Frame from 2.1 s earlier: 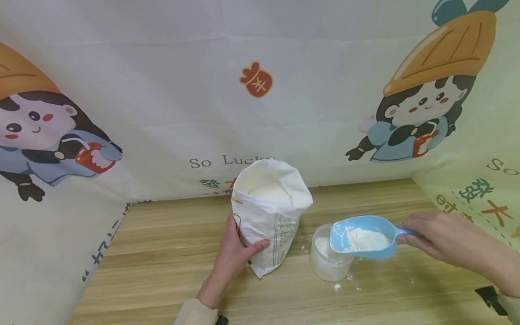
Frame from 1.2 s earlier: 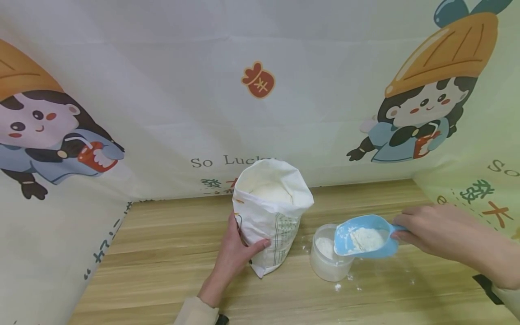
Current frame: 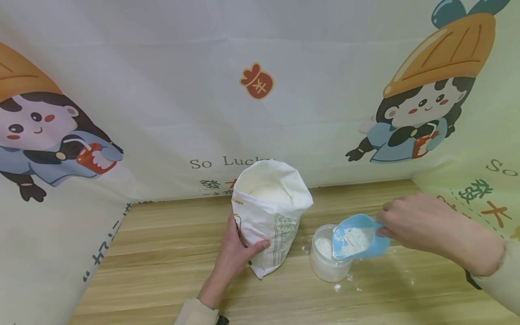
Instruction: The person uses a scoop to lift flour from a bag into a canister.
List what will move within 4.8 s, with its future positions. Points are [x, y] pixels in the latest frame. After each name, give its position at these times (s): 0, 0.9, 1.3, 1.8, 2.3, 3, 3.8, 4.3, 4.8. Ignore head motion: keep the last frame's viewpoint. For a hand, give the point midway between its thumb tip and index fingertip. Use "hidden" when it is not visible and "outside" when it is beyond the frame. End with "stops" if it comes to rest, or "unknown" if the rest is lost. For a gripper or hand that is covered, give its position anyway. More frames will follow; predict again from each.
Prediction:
light blue plastic scoop: [363, 237] [362, 235] [360, 235] [357, 233] [359, 231] [366, 226] [366, 199] [340, 183] [317, 188]
right hand: [369, 229] [364, 226] [364, 222] [367, 219] [368, 221] [375, 225] [380, 203] [355, 188] [334, 189]

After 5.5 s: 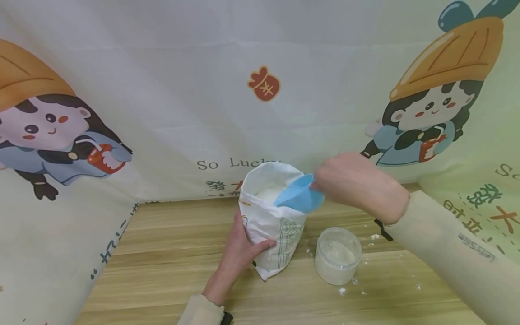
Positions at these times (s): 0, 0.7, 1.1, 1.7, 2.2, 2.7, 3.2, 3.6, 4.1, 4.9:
light blue plastic scoop: [303, 194] [298, 199] [295, 200] [292, 199] [288, 199] [284, 199] [282, 198] stops
right hand: [313, 189] [302, 189] [299, 190] [298, 189] [292, 190] [287, 190] [285, 191] [287, 194] [290, 195] [296, 198]

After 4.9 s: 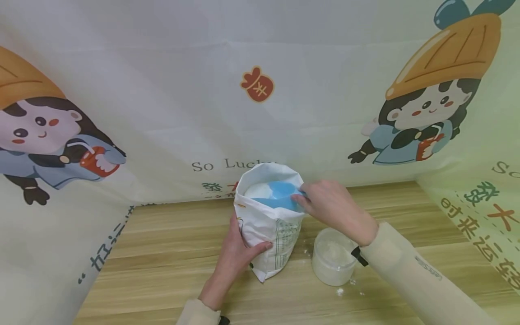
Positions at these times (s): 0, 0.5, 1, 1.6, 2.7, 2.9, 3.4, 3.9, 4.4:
light blue plastic scoop: [279, 196] [279, 194] [283, 191] [293, 189] [320, 186] [329, 186] [352, 197] [367, 210] [372, 226]
right hand: [292, 199] [292, 201] [298, 199] [310, 199] [335, 197] [344, 198] [363, 208] [378, 215] [385, 226]

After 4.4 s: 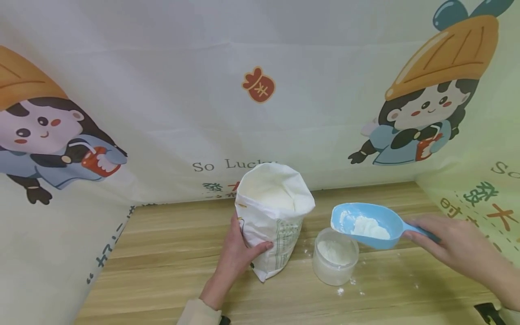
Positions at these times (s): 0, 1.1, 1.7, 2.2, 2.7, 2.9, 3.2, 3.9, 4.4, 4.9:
light blue plastic scoop: [373, 226] [373, 239] [371, 239] [369, 238] [365, 237] [364, 237] [362, 236] [359, 233] stops
right hand: [385, 226] [383, 236] [381, 237] [379, 235] [372, 233] [368, 231] stops

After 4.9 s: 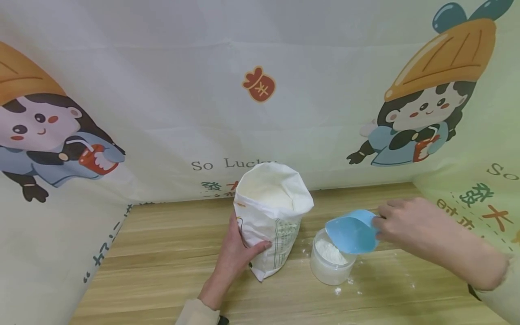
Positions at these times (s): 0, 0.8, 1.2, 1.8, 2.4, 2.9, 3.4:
light blue plastic scoop: [357, 232] [369, 223] [371, 217] [379, 227] [376, 236] [372, 240] [374, 242]
right hand: [365, 229] [382, 221] [380, 222] [385, 237] [378, 241] [375, 245] [376, 257]

